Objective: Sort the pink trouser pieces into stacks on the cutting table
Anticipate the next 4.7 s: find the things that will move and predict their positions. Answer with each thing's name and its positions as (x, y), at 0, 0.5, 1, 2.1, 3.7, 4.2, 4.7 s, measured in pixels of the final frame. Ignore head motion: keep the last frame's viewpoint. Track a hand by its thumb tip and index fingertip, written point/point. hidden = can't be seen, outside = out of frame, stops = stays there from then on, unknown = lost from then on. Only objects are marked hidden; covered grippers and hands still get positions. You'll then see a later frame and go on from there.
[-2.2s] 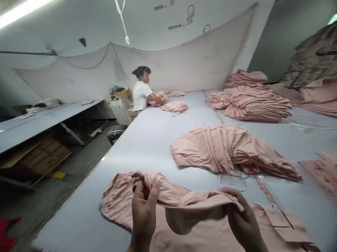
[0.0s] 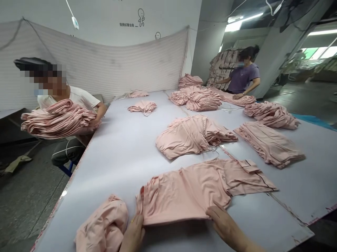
pink trousers with dark cuff piping: (203, 190) (185, 211) (190, 202) (222, 193) (187, 204) stops
pink trousers with dark cuff piping: (103, 228) (103, 228) (103, 228) (103, 228) (106, 241) outside outside
left hand: (138, 228)/(145, 217) (131, 199)/(134, 197) (178, 205)/(172, 192) (165, 183)/(167, 184) outside outside outside
right hand: (217, 220)/(206, 217) (184, 171)/(179, 168) (278, 204)/(264, 192) (276, 161)/(279, 167) outside outside outside

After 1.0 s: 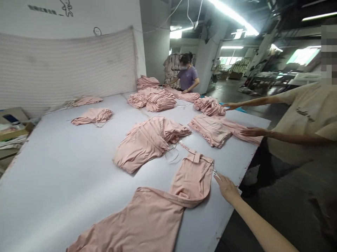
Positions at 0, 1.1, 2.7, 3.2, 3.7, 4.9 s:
pink trousers with dark cuff piping: (158, 217) (183, 195) (149, 229) stops
left hand: (146, 229)/(138, 215) (126, 211)/(129, 210) outside unknown
right hand: (222, 183)/(213, 176) (215, 149)/(218, 152) outside outside outside unknown

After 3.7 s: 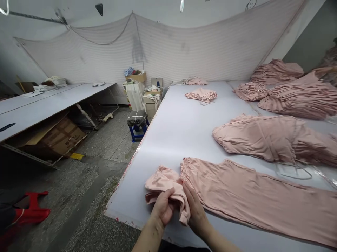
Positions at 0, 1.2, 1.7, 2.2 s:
pink trousers with dark cuff piping: (167, 189) hidden (226, 212) (226, 174)

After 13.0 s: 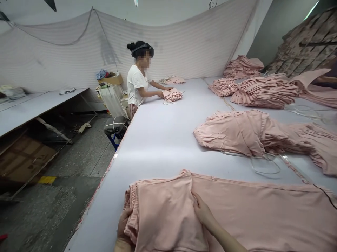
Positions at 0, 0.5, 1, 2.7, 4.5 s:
pink trousers with dark cuff piping: (163, 213) (166, 215) (172, 216) (201, 200) (245, 197)
right hand: (194, 203)/(191, 191) (155, 221)/(156, 208) (156, 213)/(154, 204) (202, 212)/(198, 197) (336, 197)/(336, 197)

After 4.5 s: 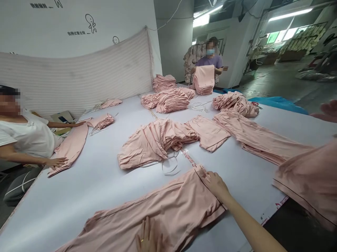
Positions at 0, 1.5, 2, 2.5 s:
pink trousers with dark cuff piping: (153, 217) (155, 213) (159, 212) (145, 226)
right hand: (204, 177)/(207, 176) (223, 187)/(219, 183) (208, 178)/(202, 170) (200, 170)/(198, 171)

